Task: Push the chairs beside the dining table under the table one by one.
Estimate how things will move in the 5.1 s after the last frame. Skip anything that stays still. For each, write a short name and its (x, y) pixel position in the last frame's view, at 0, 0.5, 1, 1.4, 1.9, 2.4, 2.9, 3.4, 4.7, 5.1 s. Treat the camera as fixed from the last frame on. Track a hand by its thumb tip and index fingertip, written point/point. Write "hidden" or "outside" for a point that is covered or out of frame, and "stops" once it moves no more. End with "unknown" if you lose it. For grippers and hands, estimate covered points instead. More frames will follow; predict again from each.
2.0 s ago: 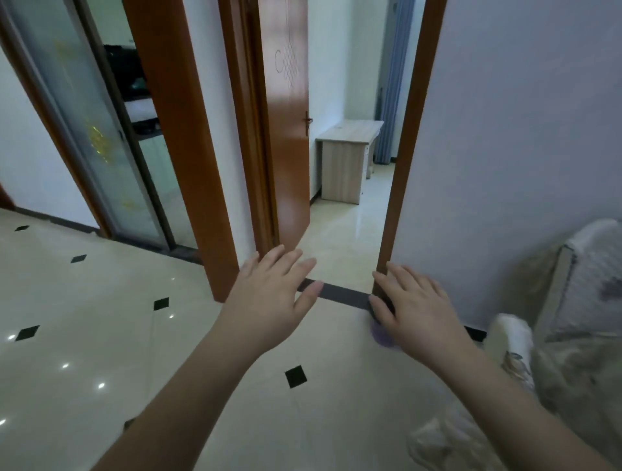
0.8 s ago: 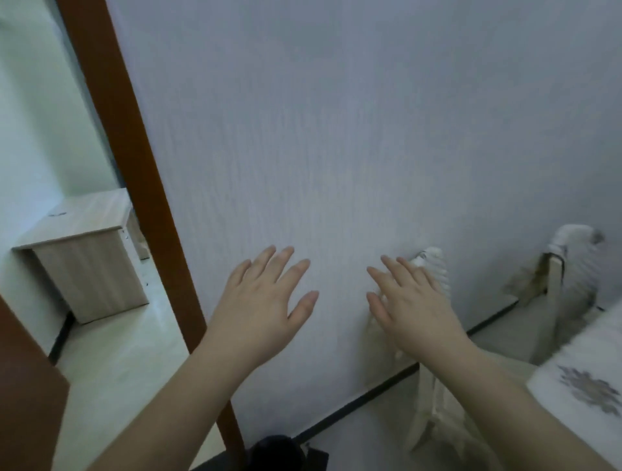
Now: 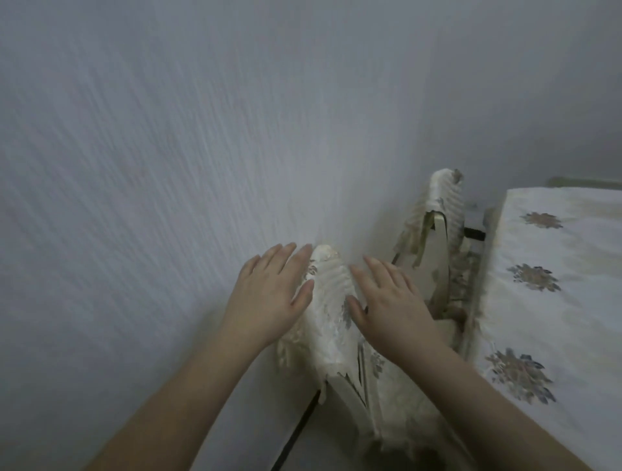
dining chair with quilted cream cover: (342, 340) (342, 340) (349, 327) (349, 329) (367, 315) (386, 297) (401, 287) (395, 289) (400, 287) (401, 286)
left hand: (311, 280)/(305, 249) (318, 260)/(314, 244) (322, 259)/(316, 244) (326, 266)/(329, 257) (350, 251)/(354, 244) (375, 233)/(380, 229) (389, 222)/(395, 221) (393, 221)/(392, 218) (398, 222)/(407, 213) (400, 222)/(409, 215)
right hand: (348, 294)/(355, 264) (325, 290)/(338, 262) (300, 314)/(323, 287) (302, 314)/(326, 285) (325, 289)/(348, 267) (344, 264)/(369, 249) (355, 252)/(381, 240) (349, 248)/(378, 248) (359, 253)/(387, 251) (361, 255)/(389, 253)

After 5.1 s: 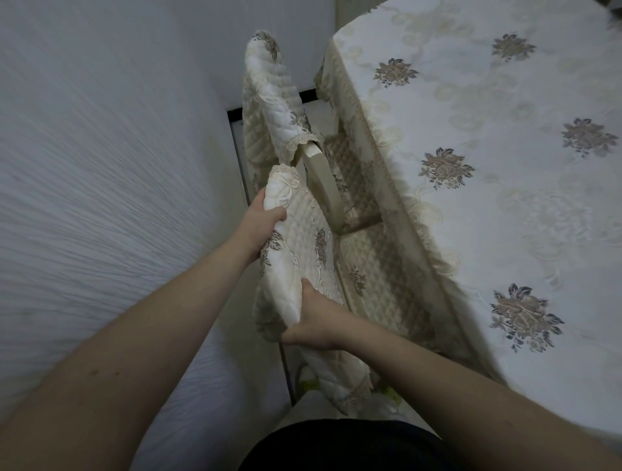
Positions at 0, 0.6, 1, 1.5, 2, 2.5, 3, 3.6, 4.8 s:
dining chair with quilted cream cover: (313, 260) (312, 262) (309, 260) (309, 273) (309, 273) (309, 273) (309, 273) (309, 273) (310, 267)
dining chair with quilted cream cover: (292, 126) (292, 126) (292, 126) (292, 126) (286, 121) (281, 116) (272, 120) (272, 129) (275, 129)
left hand: (284, 216)/(285, 189) (284, 217)/(282, 193) (287, 202)/(272, 187) (287, 130)/(266, 131) (304, 114)/(286, 131) (282, 114)/(273, 123) (269, 121)/(263, 131) (267, 127)/(257, 149) (286, 193)/(273, 202)
right hand: (279, 335)/(304, 275) (269, 339)/(294, 285) (310, 287)/(325, 249) (308, 196)/(321, 165) (308, 162)/(317, 143) (284, 163)/(295, 155) (282, 145)/(283, 153) (285, 174)/(298, 169) (269, 323)/(296, 251)

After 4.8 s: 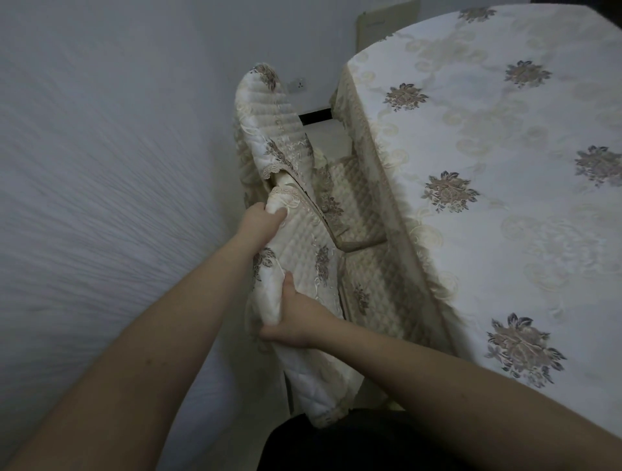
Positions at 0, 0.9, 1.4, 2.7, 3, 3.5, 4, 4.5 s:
dining chair with quilted cream cover: (311, 282) (318, 287) (317, 294) stops
left hand: (285, 209)/(275, 217) (288, 279)/(261, 245) (373, 322)/(364, 293) outside outside unknown
right hand: (257, 333)/(291, 265) (488, 371)/(493, 347) outside/(590, 459) unknown

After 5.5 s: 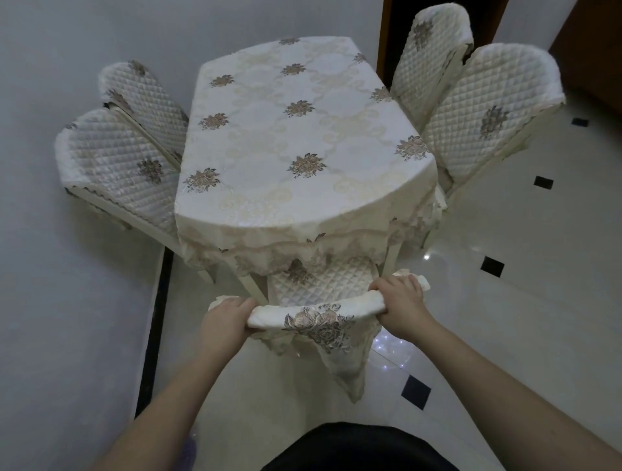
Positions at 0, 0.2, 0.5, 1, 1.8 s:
left hand: (254, 334)/(250, 319) (256, 325)/(251, 311) (260, 320)/(253, 308) (257, 340)/(252, 299) (264, 317)/(260, 304)
right hand: (379, 308)/(369, 290) (375, 307)/(363, 288) (379, 304)/(364, 284) (377, 319)/(388, 280) (391, 298)/(388, 278)

